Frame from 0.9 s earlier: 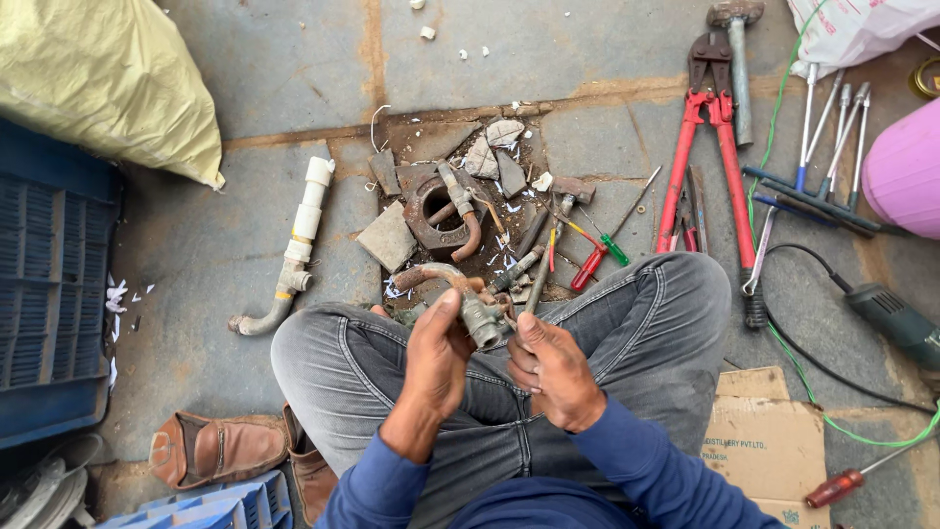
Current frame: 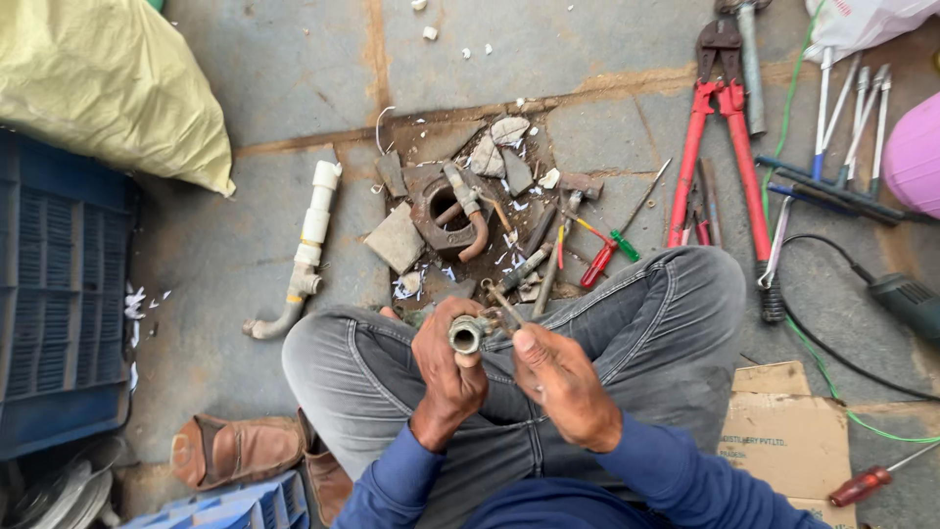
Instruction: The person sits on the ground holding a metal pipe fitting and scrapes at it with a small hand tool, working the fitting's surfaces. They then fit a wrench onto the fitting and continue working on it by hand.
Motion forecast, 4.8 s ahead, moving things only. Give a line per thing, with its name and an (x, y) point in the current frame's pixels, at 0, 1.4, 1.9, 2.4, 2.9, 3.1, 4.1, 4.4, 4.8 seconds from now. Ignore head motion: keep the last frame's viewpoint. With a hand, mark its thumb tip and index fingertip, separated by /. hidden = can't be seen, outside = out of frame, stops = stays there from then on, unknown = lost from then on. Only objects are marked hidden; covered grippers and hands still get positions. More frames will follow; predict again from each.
metal valve fitting with bent rusty pipe: (468, 332) (497, 395) (515, 404) (489, 378) (474, 357) (470, 350) (446, 325) (442, 331) (429, 334)
orange valve lever handle: hidden (556, 375) (564, 375) (548, 367) (540, 362) (536, 363) (503, 353) (500, 354) (492, 367)
left hand: (474, 346)/(477, 312) (492, 412)/(514, 375) (525, 422)/(523, 379) (475, 407)/(513, 363) (462, 385)/(505, 354) (457, 378)/(503, 350) (433, 343)/(478, 324) (429, 346)/(469, 327) (406, 347)/(413, 316)
right hand: (525, 333)/(527, 370) (537, 403)/(550, 364) (532, 370)/(553, 352) (541, 388)/(547, 366) (527, 377)/(528, 365) (521, 378)/(528, 366) (493, 369)/(513, 379) (491, 366)/(515, 379) (483, 378)/(506, 394)

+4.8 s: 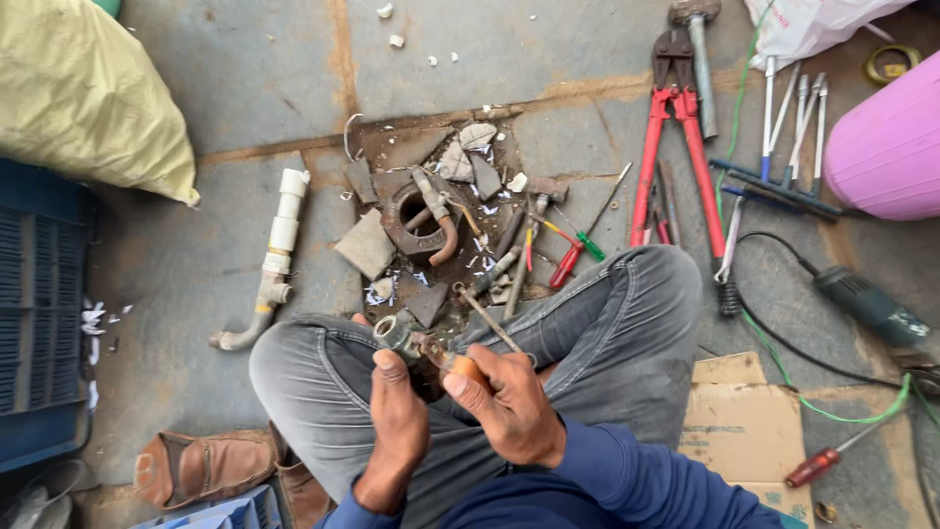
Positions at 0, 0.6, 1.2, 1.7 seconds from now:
metal valve fitting with bent rusty pipe: (399, 338) (407, 352) (441, 377) (446, 386)
orange valve lever handle: (460, 367) (497, 348) (486, 359) (488, 373)
left hand: (377, 352)/(385, 321) (426, 362)/(434, 348) (435, 367)/(437, 342) (439, 368)/(446, 353)
right hand: (451, 378)/(475, 393) (496, 355)/(489, 354) (507, 357)/(487, 377) (509, 364)/(499, 395)

